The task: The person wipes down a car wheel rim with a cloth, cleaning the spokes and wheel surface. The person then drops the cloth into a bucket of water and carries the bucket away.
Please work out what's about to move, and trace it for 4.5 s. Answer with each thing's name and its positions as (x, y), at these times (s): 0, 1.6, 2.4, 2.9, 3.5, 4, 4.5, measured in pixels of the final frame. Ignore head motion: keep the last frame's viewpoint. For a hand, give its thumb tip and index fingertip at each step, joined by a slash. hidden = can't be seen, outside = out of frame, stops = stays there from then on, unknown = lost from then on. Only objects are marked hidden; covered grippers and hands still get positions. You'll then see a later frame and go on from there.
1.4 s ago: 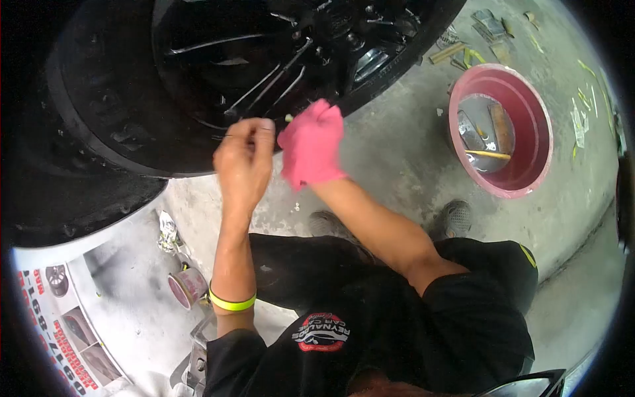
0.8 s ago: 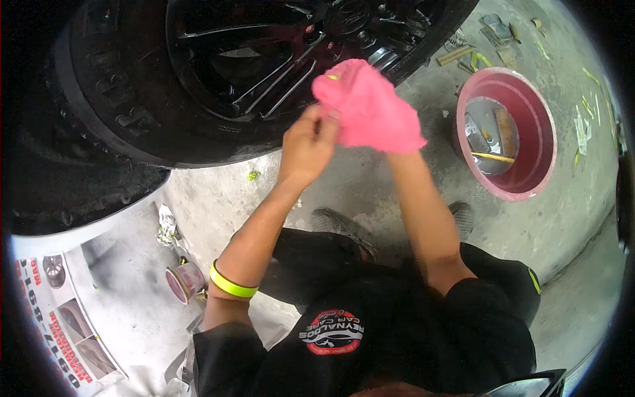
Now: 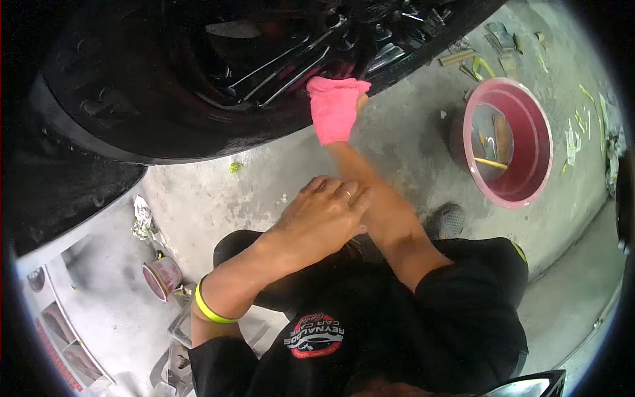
pink microfiber cloth: (335, 107) (364, 92) (412, 68) (399, 67) (380, 97) (393, 61) (402, 81)
left hand: (359, 226)/(368, 189) (408, 215)/(418, 189) (411, 201)/(423, 170) (418, 196)/(430, 166) (409, 203)/(421, 171) (402, 199)/(413, 165) (418, 199)/(431, 167)
right hand: (325, 78)/(328, 85) (380, 66)/(392, 68) (415, 53)/(425, 60) (382, 55)/(390, 59) (372, 72)/(377, 63) (379, 30)/(377, 28) (417, 46)/(417, 45)

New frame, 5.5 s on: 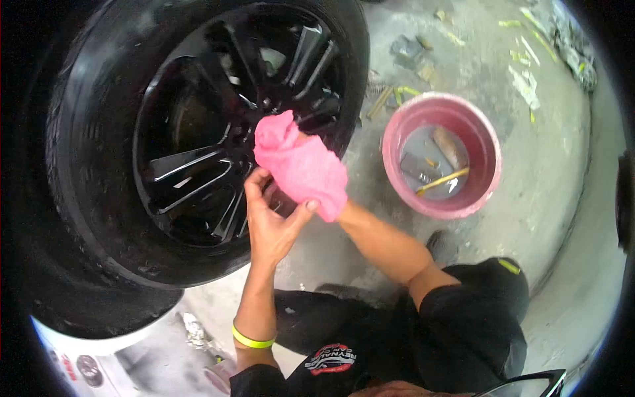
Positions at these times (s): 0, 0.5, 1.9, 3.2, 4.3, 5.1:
pink microfiber cloth: (303, 167) (315, 176) (414, 154) (464, 175) (304, 135) (260, 240)
left hand: (312, 190)/(281, 172) (288, 157)/(296, 133) (420, 143)/(413, 116) (482, 191)/(471, 174) (341, 144)/(292, 135) (239, 228)/(238, 235)
right hand: (281, 152)/(285, 145) (338, 187)/(277, 124) (414, 131)/(403, 137) (473, 150)/(478, 141) (318, 169)/(355, 137) (266, 252)/(239, 230)

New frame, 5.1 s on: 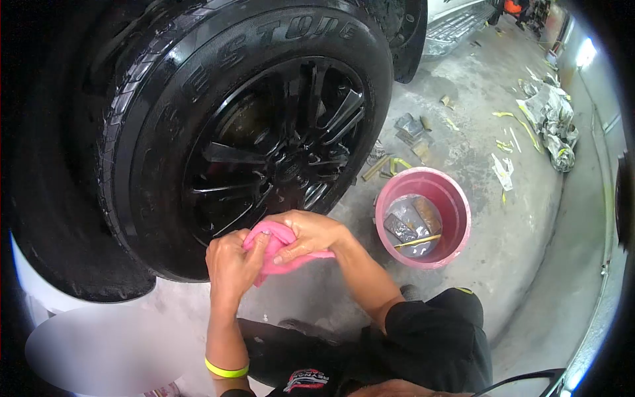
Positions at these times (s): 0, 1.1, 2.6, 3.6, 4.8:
pink microfiber cloth: (276, 248) (319, 120) (276, 156) (282, 192) (285, 202)
left hand: (262, 232)/(256, 239) (245, 213)/(232, 194) (233, 215)/(238, 197) (186, 236)/(167, 221) (197, 231)/(187, 218)
right hand: (278, 260)/(257, 236) (312, 127)/(311, 113) (263, 154)/(268, 143) (266, 188)/(265, 167) (288, 196)/(285, 186)

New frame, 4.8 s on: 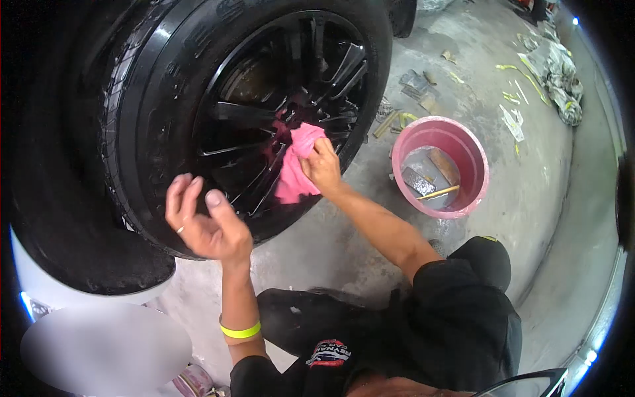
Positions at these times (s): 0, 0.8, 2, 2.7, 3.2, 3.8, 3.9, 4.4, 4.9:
pink microfiber cloth: (299, 161) (332, 81) (358, 83) (348, 125) (366, 94) (329, 142) (333, 142) (331, 141) (323, 115)
left hand: (209, 189)/(197, 176) (270, 161)/(252, 165) (269, 164)/(252, 166) (271, 161)/(256, 170) (271, 159)/(254, 169) (271, 159)/(255, 172) (271, 158)/(256, 170) (271, 158)/(256, 171) (268, 157)/(254, 165)
right hand: (300, 155)/(297, 145) (310, 83)/(327, 83) (360, 65)/(367, 72) (343, 108)/(350, 113) (351, 86)/(370, 85) (323, 135)/(327, 131) (323, 131)/(326, 127) (340, 126)/(337, 128) (293, 123)/(304, 107)

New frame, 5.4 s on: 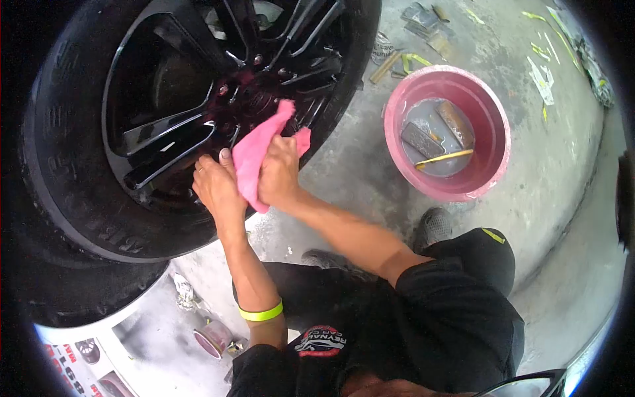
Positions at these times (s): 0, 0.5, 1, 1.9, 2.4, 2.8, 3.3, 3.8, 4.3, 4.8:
pink microfiber cloth: (262, 151) (331, 97) (302, 115) (313, 132) (299, 131) (297, 167) (302, 142) (289, 171) (270, 149) (281, 140)
right hand: (246, 161)/(250, 153) (350, 77)/(338, 73) (299, 82)/(298, 89) (300, 130)/(303, 120) (280, 130)/(294, 115) (296, 155)/(303, 154) (274, 139)/(275, 141) (273, 160)/(277, 150) (259, 149)/(261, 140) (278, 112)/(261, 121)

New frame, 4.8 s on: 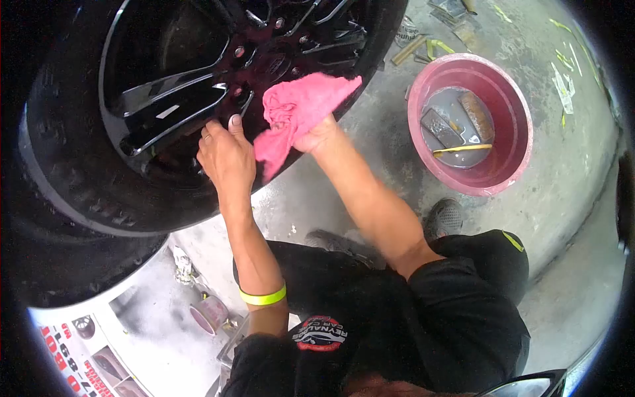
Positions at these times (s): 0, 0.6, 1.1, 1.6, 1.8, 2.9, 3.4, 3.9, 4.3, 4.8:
pink microfiber cloth: (298, 111) (276, 121) (274, 124) (258, 141) (219, 209) (202, 187) (166, 198) (176, 198) (198, 201) (164, 185)
left hand: (235, 115)/(219, 124) (211, 139)/(206, 127) (198, 151)/(195, 137) (136, 215)/(132, 200) (141, 236)/(136, 219) (129, 278)/(117, 263) (134, 280)/(124, 264) (140, 292)/(129, 273) (136, 286)/(126, 269) (141, 289)/(130, 273)
right hand: (297, 81)/(277, 89) (254, 114)/(262, 97) (242, 103)/(234, 110) (254, 139)/(251, 130) (219, 197)/(218, 190) (171, 200)/(165, 186) (133, 197)/(137, 183) (160, 201)/(149, 184) (187, 202)/(181, 184) (154, 211)/(142, 186)

